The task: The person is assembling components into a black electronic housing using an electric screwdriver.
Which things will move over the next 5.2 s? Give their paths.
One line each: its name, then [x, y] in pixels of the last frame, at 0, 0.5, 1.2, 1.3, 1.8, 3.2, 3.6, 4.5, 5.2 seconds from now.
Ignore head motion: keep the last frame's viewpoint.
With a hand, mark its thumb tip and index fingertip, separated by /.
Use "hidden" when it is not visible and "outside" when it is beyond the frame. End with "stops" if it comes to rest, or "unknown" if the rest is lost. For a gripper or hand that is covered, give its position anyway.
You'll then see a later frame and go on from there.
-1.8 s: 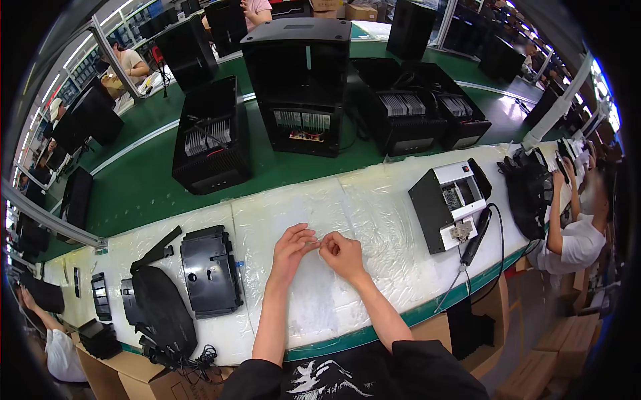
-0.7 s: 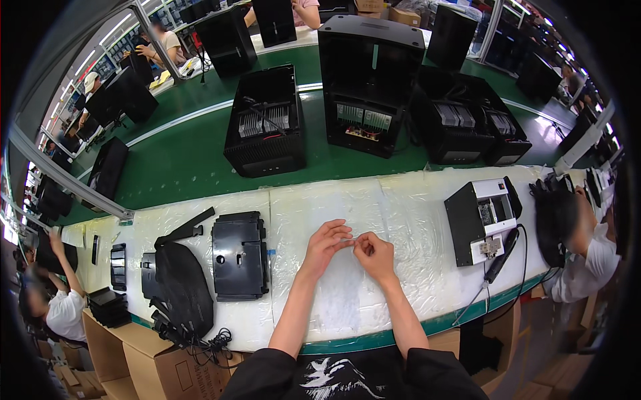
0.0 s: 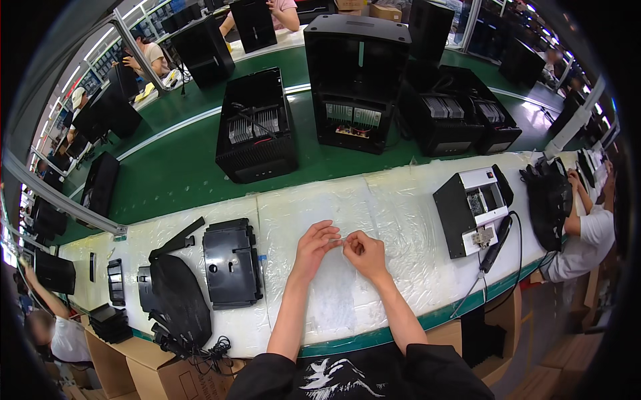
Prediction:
black electronic housing with heat sinks: [255, 127] [255, 127] [255, 127] [255, 127] [290, 116] [345, 265] [341, 264] [338, 253] [343, 253]
bundled black power cord: [252, 116] [252, 116] [252, 116] [252, 116] [252, 116] [332, 247] [346, 218] [469, 307] [403, 276]
left hand: [325, 240]/[331, 222] [323, 240]/[329, 223] [322, 240]/[327, 223] [325, 237]/[328, 221] [280, 151]/[283, 135] [374, 321]/[374, 318] [381, 314]/[377, 298] [382, 318]/[394, 310] [391, 314]/[388, 311]
right hand: [347, 243]/[350, 241] [345, 244]/[347, 241] [342, 244]/[345, 242] [342, 242]/[345, 241] [345, 236]/[347, 235] [291, 230]/[304, 224] [349, 225]/[348, 160] [493, 295]/[502, 280] [408, 307]/[411, 285]

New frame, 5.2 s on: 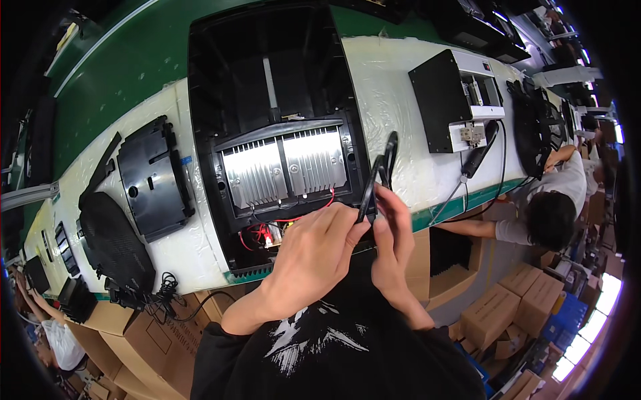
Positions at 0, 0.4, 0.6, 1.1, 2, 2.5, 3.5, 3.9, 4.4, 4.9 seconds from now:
black electronic housing with heat sinks: [279, 140] [279, 140] [274, 140] [284, 137] [282, 137] [281, 136] [290, 127] [290, 127] [303, 141] [294, 141]
bundled black power cord: [381, 180] [395, 181] [380, 159] [421, 191] [417, 219] [413, 223] [408, 224] [405, 242] stops
black plastic divider panel: [154, 179] [154, 179] [154, 179] [154, 179] [154, 179] [154, 179] [154, 179] [154, 179] [154, 179] [142, 159]
left hand: [358, 228]/[353, 224] [370, 244]/[370, 238] [375, 234]/[373, 224] [366, 232]/[377, 214] [363, 230]/[377, 212] [349, 224]/[354, 220] [276, 225]/[275, 223] [224, 206]/[208, 170] [196, 170]/[138, 157] [183, 176]/[121, 148]
right hand: [380, 218]/[383, 187] [388, 216]/[375, 184] [378, 218]/[392, 191] [413, 188]/[438, 203] [393, 224]/[402, 222] [386, 224]/[395, 224] [397, 223]/[408, 204] [404, 204]/[392, 156] [391, 207]/[394, 182] [400, 188]/[406, 146]

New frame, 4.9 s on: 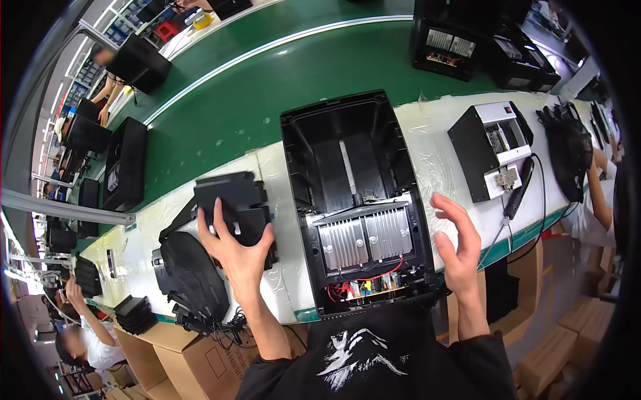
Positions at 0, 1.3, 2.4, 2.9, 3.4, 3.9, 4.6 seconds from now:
black plastic divider panel: [234, 212] [353, 183] [351, 187] [358, 186] [369, 189] [359, 191] [364, 186]
black electric screwdriver: [518, 190] [518, 190] [518, 190] [518, 190] [518, 190] [521, 190] [602, 259]
left hand: [267, 229]/[217, 201] [289, 196]/[289, 186] [287, 201]/[287, 192] [341, 196]/[352, 178] [347, 198]/[352, 190] [334, 194]/[339, 181] [330, 275]/[298, 231]
right hand: [436, 235]/[439, 202] [403, 186]/[411, 161] [393, 187]/[402, 157] [384, 184]/[384, 178] [461, 162]/[471, 144] [520, 180]/[529, 183] unknown

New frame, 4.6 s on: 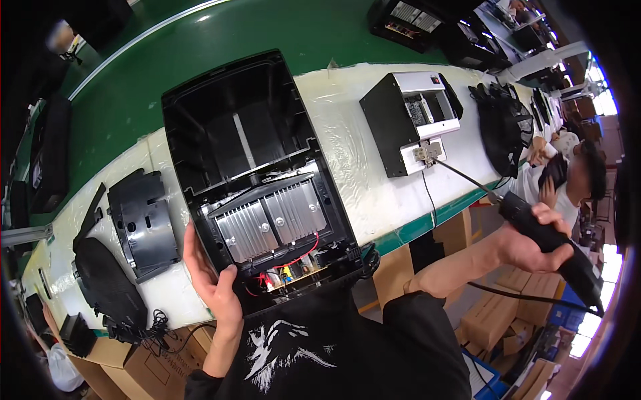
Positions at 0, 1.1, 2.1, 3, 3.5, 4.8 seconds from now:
black electric screwdriver: [549, 243] [520, 139] [449, 340] [444, 331] [446, 326] [529, 277]
left hand: [231, 269]/[189, 224] [231, 260]/[196, 207] unknown
right hand: [566, 263]/[559, 222] [551, 122]/[522, 110] outside/[431, 326] [478, 381]/[436, 315] [428, 389]/[433, 304] [574, 282]/[572, 272]

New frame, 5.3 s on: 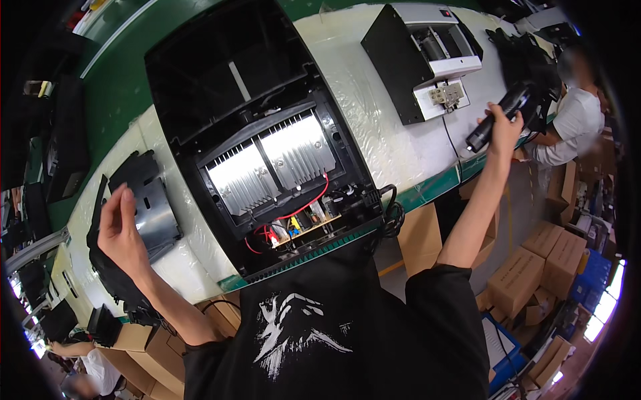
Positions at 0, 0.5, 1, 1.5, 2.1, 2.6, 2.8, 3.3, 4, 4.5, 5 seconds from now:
black electric screwdriver: [498, 118] [464, 116] [467, 116] [465, 120] [465, 120] [465, 120] [465, 120] [465, 120] [490, 133] [588, 287] [459, 314]
left hand: [126, 191]/[124, 183] [435, 43]/[437, 34] [347, 95]/[358, 83] [340, 222]/[341, 203] [339, 198]/[340, 194] [354, 181]/[368, 170] [360, 171]/[393, 140] [357, 161]/[404, 123] [322, 186]/[355, 154] [220, 212]/[230, 202] [241, 219]/[254, 214]
right hand: [493, 100]/[502, 105] [459, 106]/[483, 108] [473, 105]/[485, 109] [442, 193]/[442, 175] [339, 241]/[343, 237] [338, 242]/[372, 227] [343, 235]/[377, 213] [342, 235]/[376, 210] [490, 140]/[485, 134] unknown

